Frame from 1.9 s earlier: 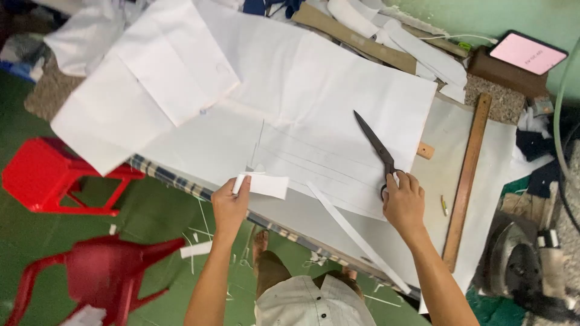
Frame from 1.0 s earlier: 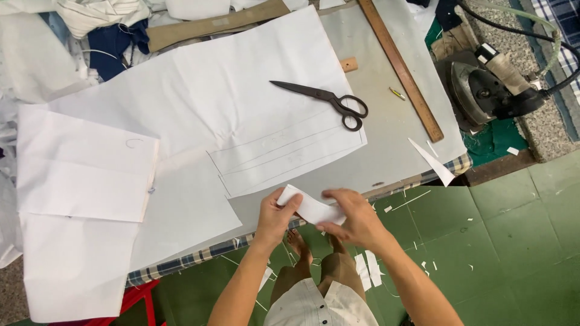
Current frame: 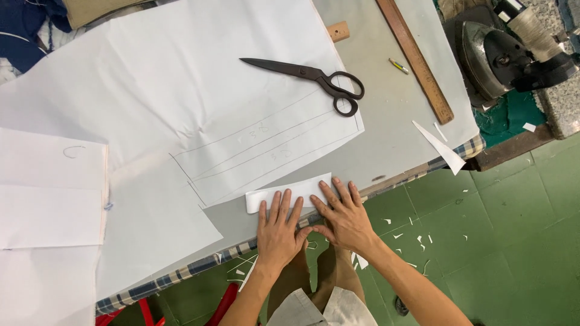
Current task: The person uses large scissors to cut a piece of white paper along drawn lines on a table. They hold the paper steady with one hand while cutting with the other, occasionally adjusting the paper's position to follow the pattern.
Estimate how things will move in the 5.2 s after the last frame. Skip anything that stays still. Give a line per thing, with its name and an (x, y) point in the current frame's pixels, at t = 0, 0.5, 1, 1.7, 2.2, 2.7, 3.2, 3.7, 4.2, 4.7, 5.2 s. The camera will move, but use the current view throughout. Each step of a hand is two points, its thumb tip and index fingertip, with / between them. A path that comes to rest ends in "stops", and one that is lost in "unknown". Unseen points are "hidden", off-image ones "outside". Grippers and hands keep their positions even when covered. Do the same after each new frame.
large black scissors: (311, 73) (311, 73) (311, 73) (311, 73) (311, 73) (311, 73) (311, 73) (311, 73) (304, 74) (293, 144) (288, 157)
left hand: (314, 227)/(302, 197) (316, 223)/(303, 195) (312, 216)/(303, 193) (309, 194)/(286, 188) (308, 193)/(285, 188) (315, 193)/(290, 188) stops
right hand: (309, 229)/(310, 196) (340, 200)/(340, 195) (346, 206)/(318, 190) (347, 199)/(317, 191) (352, 193)/(323, 186) (349, 193)/(321, 186) (349, 192)/(322, 185) (350, 187)/(330, 176) (354, 96)/(330, 76) (334, 162)/(321, 134) (323, 176)/(313, 145)

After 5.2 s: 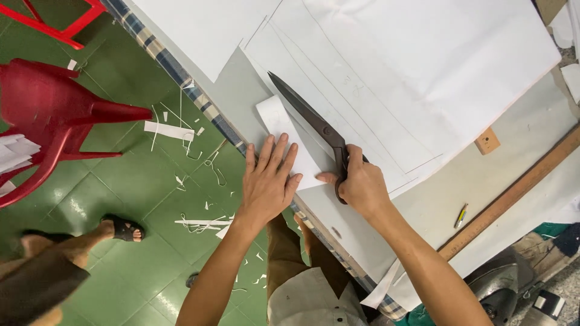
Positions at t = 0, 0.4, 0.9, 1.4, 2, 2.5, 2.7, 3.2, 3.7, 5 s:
large black scissors: (328, 133) (326, 135) (324, 135) (370, 172) (372, 252) (351, 231) (349, 228) (350, 228) (352, 227) (341, 212)
right hand: (319, 179)/(348, 155) (319, 180)/(348, 157) (318, 180)/(346, 156) (373, 247)/(361, 213) (393, 286)/(379, 279) (366, 269)/(359, 267) (364, 269)/(358, 264) (361, 267)/(361, 264) (363, 267)/(363, 263) (354, 251)/(353, 245)

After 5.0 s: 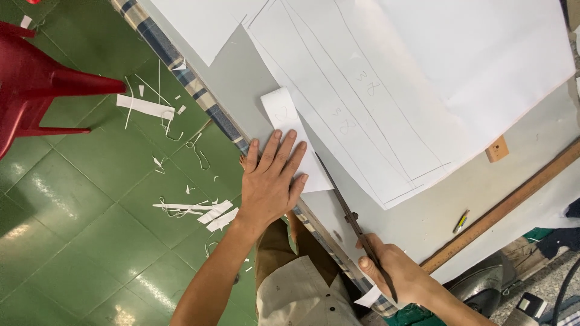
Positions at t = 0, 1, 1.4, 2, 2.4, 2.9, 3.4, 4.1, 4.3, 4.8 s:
large black scissors: (351, 218) (349, 219) (345, 210) (342, 209) (370, 202) (421, 198) (411, 204) (373, 245) (345, 281) (265, 261)
small folded white paper strip: (295, 140) (295, 140) (295, 140) (295, 140) (295, 140) (412, 166) hidden hidden hidden hidden
large white paper sheet with drawn lines: (370, 43) (370, 43) (370, 43) (370, 43) (370, 43) (370, 43) (370, 43) outside outside outside
left hand: (308, 173)/(305, 143) (307, 172)/(305, 142) (306, 173)/(301, 140) (304, 172)/(301, 140) (303, 169)/(285, 132) (437, 132)/(425, 129) (471, 65)/(492, 40) (271, 93)/(295, 57) (293, 181)/(319, 147) (361, 195)/(386, 193)
right hand: (360, 258)/(354, 247) (356, 257)/(356, 258) (352, 250)/(350, 245) (346, 245)/(347, 250) (362, 244)/(358, 233) (387, 215)/(389, 228) (378, 205)/(385, 220) (341, 247)/(365, 259) (305, 275)/(314, 275) (235, 290)/(225, 270)

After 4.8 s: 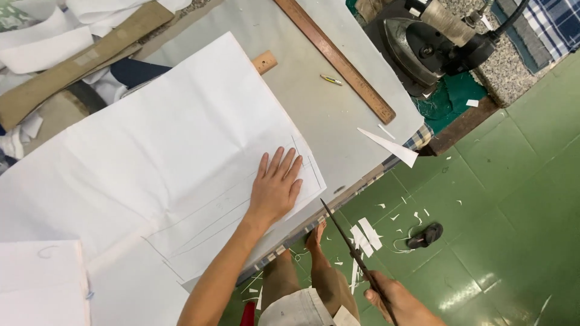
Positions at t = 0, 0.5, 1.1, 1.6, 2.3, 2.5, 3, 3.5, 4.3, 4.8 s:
large black scissors: (356, 255) (341, 233) (338, 231) (339, 231) (339, 232) (339, 231) (341, 233) (334, 216) (321, 188) (378, 209)
left hand: (301, 180)/(301, 157) (302, 174)/(306, 154) (302, 174)/(306, 154) (302, 174)/(306, 154) (302, 175)/(305, 154) (301, 174)/(306, 154) (303, 174)/(303, 152) (304, 176)/(299, 148) (299, 179)/(290, 145) (316, 161)/(300, 133)
right hand: (367, 291)/(361, 287) (348, 266)/(342, 263) (342, 265)/(340, 264) (341, 264)/(339, 262) (342, 263)/(341, 265) (341, 261)/(340, 265) (347, 265)/(344, 265) (339, 246)/(340, 253) (323, 212)/(325, 225) (368, 239)/(367, 244)

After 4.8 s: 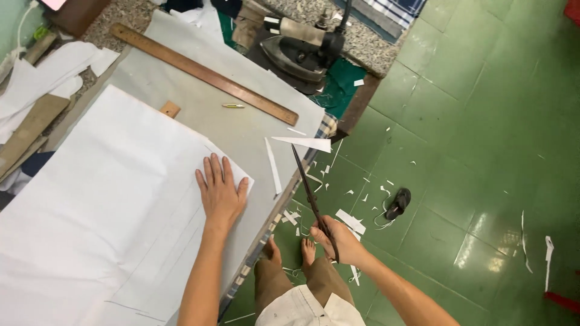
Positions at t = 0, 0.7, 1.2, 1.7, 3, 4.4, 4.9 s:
large black scissors: (311, 199) (294, 245) (255, 267) outside outside stops
left hand: (246, 179)/(225, 160) (245, 255)/(231, 239) outside outside outside stops
right hand: (309, 228)/(314, 233) (306, 275)/(313, 267) (271, 291)/(282, 296) outside/(263, 320) outside outside outside

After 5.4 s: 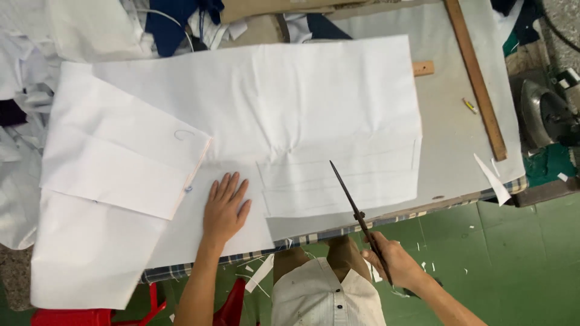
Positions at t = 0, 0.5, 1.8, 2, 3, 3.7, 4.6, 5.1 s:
large black scissors: (360, 216) (441, 156) (445, 172) (441, 170) (439, 167) (425, 174) (423, 173) (419, 178)
large white paper sheet with drawn lines: (263, 140) (268, 149) (296, 127) stops
left hand: (249, 200)/(247, 181) (314, 181)/(285, 172) (390, 199)/(368, 201) (389, 200)/(368, 202) (390, 200)/(368, 202) (391, 200)/(368, 202) (367, 198)/(344, 198) (366, 200)/(343, 201)
right hand: (362, 251)/(364, 251) (466, 180)/(463, 177) (480, 179)/(468, 176) (478, 176)/(468, 173) (473, 171)/(469, 168) (461, 180)/(454, 177) (456, 180)/(452, 177) (452, 185)/(449, 182)

